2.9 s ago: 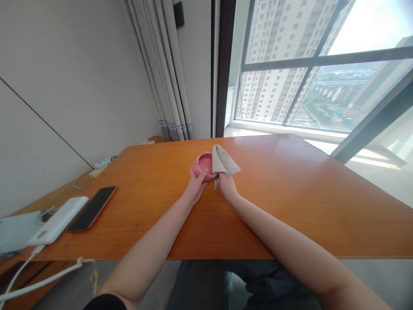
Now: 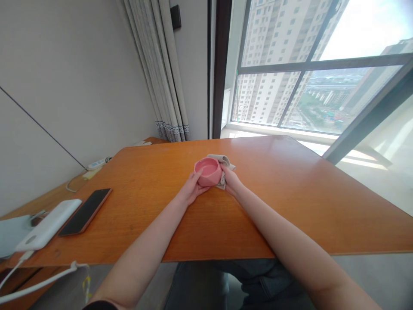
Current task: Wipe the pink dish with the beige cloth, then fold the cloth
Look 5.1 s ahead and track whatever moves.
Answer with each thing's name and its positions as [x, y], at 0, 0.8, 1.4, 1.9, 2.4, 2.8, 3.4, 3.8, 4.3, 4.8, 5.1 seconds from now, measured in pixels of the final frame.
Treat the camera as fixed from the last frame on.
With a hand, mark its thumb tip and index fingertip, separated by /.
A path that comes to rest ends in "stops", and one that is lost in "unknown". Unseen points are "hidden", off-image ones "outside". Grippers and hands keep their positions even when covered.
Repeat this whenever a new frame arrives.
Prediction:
pink dish: [208, 172] [204, 171] [205, 171] [203, 170] [206, 172] [211, 177] [211, 177] [203, 170] [199, 170] [194, 166] [204, 170]
beige cloth: hidden [219, 172] [220, 172] [219, 171] [223, 169] [224, 163] [224, 162] [220, 169] [217, 169] [209, 191] [211, 195]
left hand: [202, 168]/[205, 169] [197, 167]/[198, 168] [198, 167]/[201, 168] [197, 166]/[201, 166] [200, 167]/[204, 168] [205, 172]/[209, 171] [205, 171]/[210, 172] [200, 167]/[200, 165] [193, 165]/[197, 164] [187, 165]/[191, 162] [197, 166]/[203, 165]

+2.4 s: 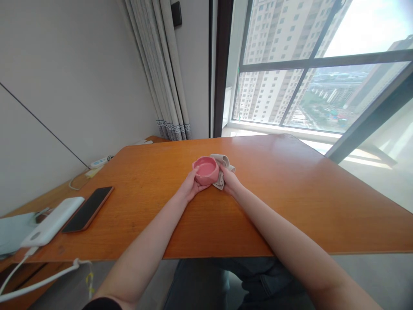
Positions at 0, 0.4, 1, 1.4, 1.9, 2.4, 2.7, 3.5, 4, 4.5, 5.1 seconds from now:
pink dish: [206, 171] [211, 176] [211, 175] [203, 168] [199, 168] [194, 164] [204, 168] [252, 163] [278, 160] stops
beige cloth: [223, 168] [224, 162] [224, 161] [220, 167] [217, 167] [209, 190] [211, 194] [207, 188] [208, 188] [211, 190] [208, 177]
left hand: [200, 166]/[204, 166] [206, 170]/[209, 170] [205, 169]/[210, 171] [200, 166]/[200, 164] [193, 164]/[197, 163] [187, 163]/[191, 160] [197, 165]/[203, 164] [220, 198]/[213, 190] [217, 195]/[215, 193] [219, 192]/[217, 194] [193, 167]/[191, 172]
right hand: [217, 163]/[215, 164] [221, 162]/[220, 163] [220, 161]/[219, 162] [218, 162]/[217, 160] [215, 163]/[213, 161] [209, 172]/[208, 175] [214, 162]/[211, 162] unknown

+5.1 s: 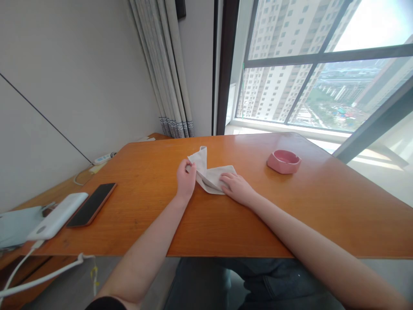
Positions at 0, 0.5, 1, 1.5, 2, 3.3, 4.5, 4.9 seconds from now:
beige cloth: [210, 175] [220, 171] [220, 171] [219, 172] [220, 172] [220, 177] stops
left hand: [195, 164]/[193, 170] [196, 170]/[195, 169] [196, 182]/[197, 181] [191, 180]/[196, 180] [194, 181]/[198, 180] [207, 173]/[201, 165] [227, 178]/[228, 176] [230, 180]/[234, 177]
right hand: [222, 187]/[218, 181] [231, 180]/[230, 174] [243, 179]/[238, 178] [244, 178]/[240, 180] [236, 178]/[239, 183] [232, 176]/[238, 167] [223, 185]/[223, 174] [233, 177]/[226, 171]

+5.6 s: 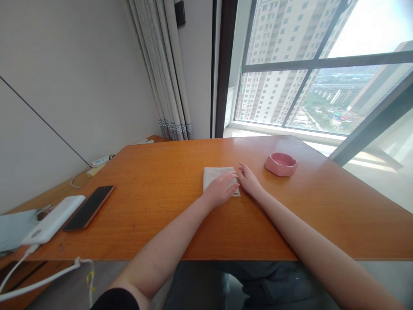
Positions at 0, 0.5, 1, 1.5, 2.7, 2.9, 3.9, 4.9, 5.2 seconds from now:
pink dish: [281, 164] [281, 164] [281, 164] [281, 164] [281, 164] [281, 164] [281, 164] [248, 147] [208, 164]
beige cloth: [219, 180] [219, 180] [223, 181] [301, 193] [309, 194] stops
left hand: [236, 184]/[239, 178] [221, 183]/[217, 171] [223, 184]/[219, 172] [224, 186]/[220, 175] [205, 170]/[206, 172] [206, 171]/[206, 172] [208, 173]/[207, 174] [213, 168]/[215, 158] [209, 179]/[208, 176]
right hand: [239, 172]/[238, 163] [222, 186]/[222, 175] [230, 178]/[232, 165] [315, 190]/[312, 180] [207, 170]/[203, 169] [208, 171]/[204, 168] [223, 164]/[220, 160] [241, 159]/[243, 159] [205, 177]/[206, 176]

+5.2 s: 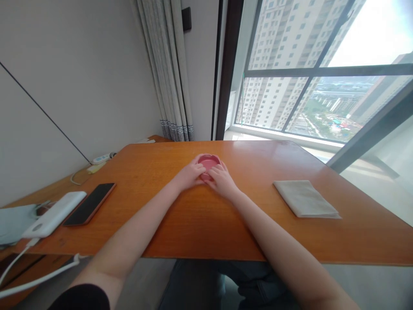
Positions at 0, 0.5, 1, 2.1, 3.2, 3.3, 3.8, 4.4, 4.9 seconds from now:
pink dish: [208, 166] [136, 160] [132, 169] stops
beige cloth: [305, 199] [305, 199] [305, 199] [230, 202] [129, 198] [129, 198] [125, 196] [126, 196] [119, 198]
left hand: [209, 182]/[207, 178] [148, 165]/[140, 162] [144, 175]/[137, 170] [202, 200]/[205, 195] [141, 203]/[137, 192] [140, 203]/[137, 192] [133, 198]/[135, 193] [137, 199]/[137, 192] [208, 189]/[211, 181]
right hand: [205, 179]/[205, 179] [214, 175]/[210, 171] [214, 174]/[211, 169] [220, 196]/[220, 197] [211, 194]/[204, 194] [211, 194]/[205, 194] [211, 195]/[204, 195] [211, 193]/[206, 195] [216, 188]/[210, 185]

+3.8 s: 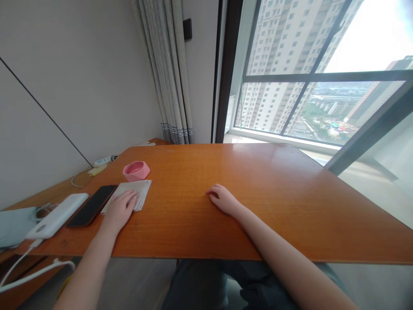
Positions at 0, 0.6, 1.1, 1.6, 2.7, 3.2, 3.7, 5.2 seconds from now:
pink dish: [136, 171] [136, 171] [136, 171] [136, 171] [136, 171] [136, 171] [147, 169] [214, 179]
left hand: [136, 198]/[138, 193] [140, 199]/[139, 192] [209, 189]/[212, 182] [217, 180]/[217, 180] [212, 177]/[214, 178] [146, 164]/[142, 162] [159, 172]/[153, 173] [121, 185]/[122, 182]
right hand: [212, 195]/[206, 196] [213, 194]/[207, 195] [218, 189]/[212, 185] [218, 177]/[215, 177] [216, 177]/[212, 176] [214, 180]/[209, 179] [214, 180]/[209, 180] [223, 173]/[217, 168]

